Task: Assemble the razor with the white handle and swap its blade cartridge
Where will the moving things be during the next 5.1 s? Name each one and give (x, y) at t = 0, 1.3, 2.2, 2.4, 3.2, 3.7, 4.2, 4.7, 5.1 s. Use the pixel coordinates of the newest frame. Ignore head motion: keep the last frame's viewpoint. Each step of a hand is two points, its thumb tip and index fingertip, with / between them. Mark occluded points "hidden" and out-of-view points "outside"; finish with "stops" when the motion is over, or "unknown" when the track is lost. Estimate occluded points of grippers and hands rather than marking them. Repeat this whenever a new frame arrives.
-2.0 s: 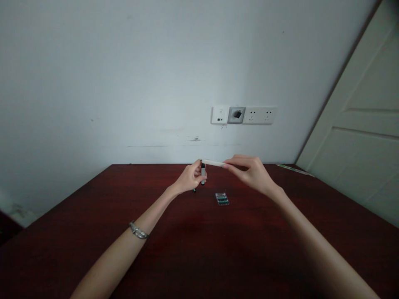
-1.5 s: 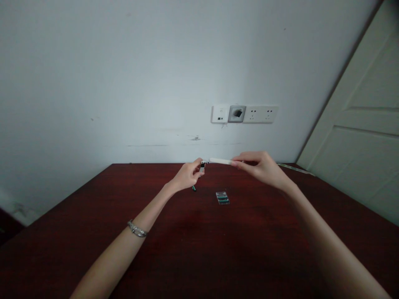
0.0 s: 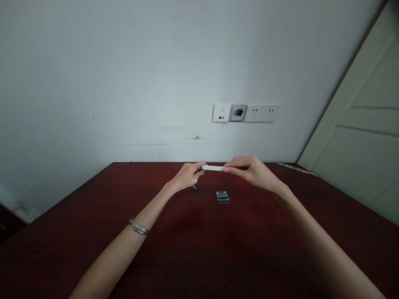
white razor handle with black neck: (202, 171) (210, 177) (205, 173) (206, 172) (201, 169) (198, 167) (199, 169) stops
white toothbrush with dark bristles: (225, 169) (225, 162) (225, 162) (230, 159) (213, 184) (208, 184) (214, 177) (207, 184) (208, 182)
left hand: (202, 173)/(206, 172) (215, 181)/(211, 171) (211, 180)/(207, 170) (212, 179)/(207, 169) (208, 175)/(203, 167) (205, 174)/(202, 165) (203, 177)/(202, 167) stops
right hand: (227, 172)/(223, 175) (226, 161)/(223, 162) (225, 161)/(224, 164) (228, 159)/(227, 162) (208, 175)/(209, 179) (206, 177)/(204, 180) (210, 166)/(207, 176) (202, 170)/(203, 182) (204, 169)/(204, 182)

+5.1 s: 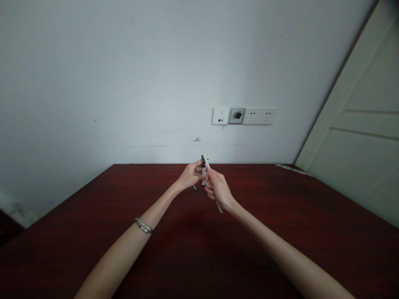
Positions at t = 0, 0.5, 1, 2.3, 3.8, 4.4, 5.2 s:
white toothbrush with dark bristles: (211, 181) (217, 171) (224, 166) (220, 166) (218, 171) (223, 172) (222, 161)
right hand: (207, 169)/(208, 181) (213, 166)/(215, 180) (219, 163)/(222, 174) (221, 171)/(210, 167) (219, 173)/(208, 169) (224, 172)/(214, 170) (224, 163)/(213, 156)

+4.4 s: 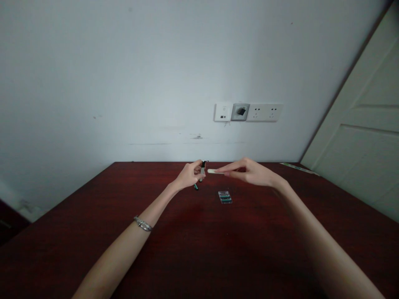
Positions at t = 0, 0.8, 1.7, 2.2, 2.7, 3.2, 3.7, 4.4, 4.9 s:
white razor handle with black neck: (203, 170) (206, 172) (197, 162) (195, 159) (195, 161) (198, 164) (199, 165) (204, 172) (206, 175)
white toothbrush with dark bristles: (223, 173) (223, 161) (227, 158) (223, 179) (212, 205) (212, 211) stops
left hand: (206, 176)/(204, 171) (212, 178)/(208, 170) (204, 168)/(200, 160) (202, 166)/(198, 158) (202, 168)/(198, 160) (204, 170)/(200, 162) (205, 172)/(202, 164) (208, 179)/(207, 170) (210, 182)/(209, 175)
right hand: (225, 172)/(215, 170) (225, 163)/(213, 155) (223, 158)/(221, 156) (216, 171)/(217, 173) (206, 197)/(208, 196) (206, 204)/(210, 205) (205, 204)/(212, 206) (231, 186)/(228, 187) (229, 194)/(226, 196)

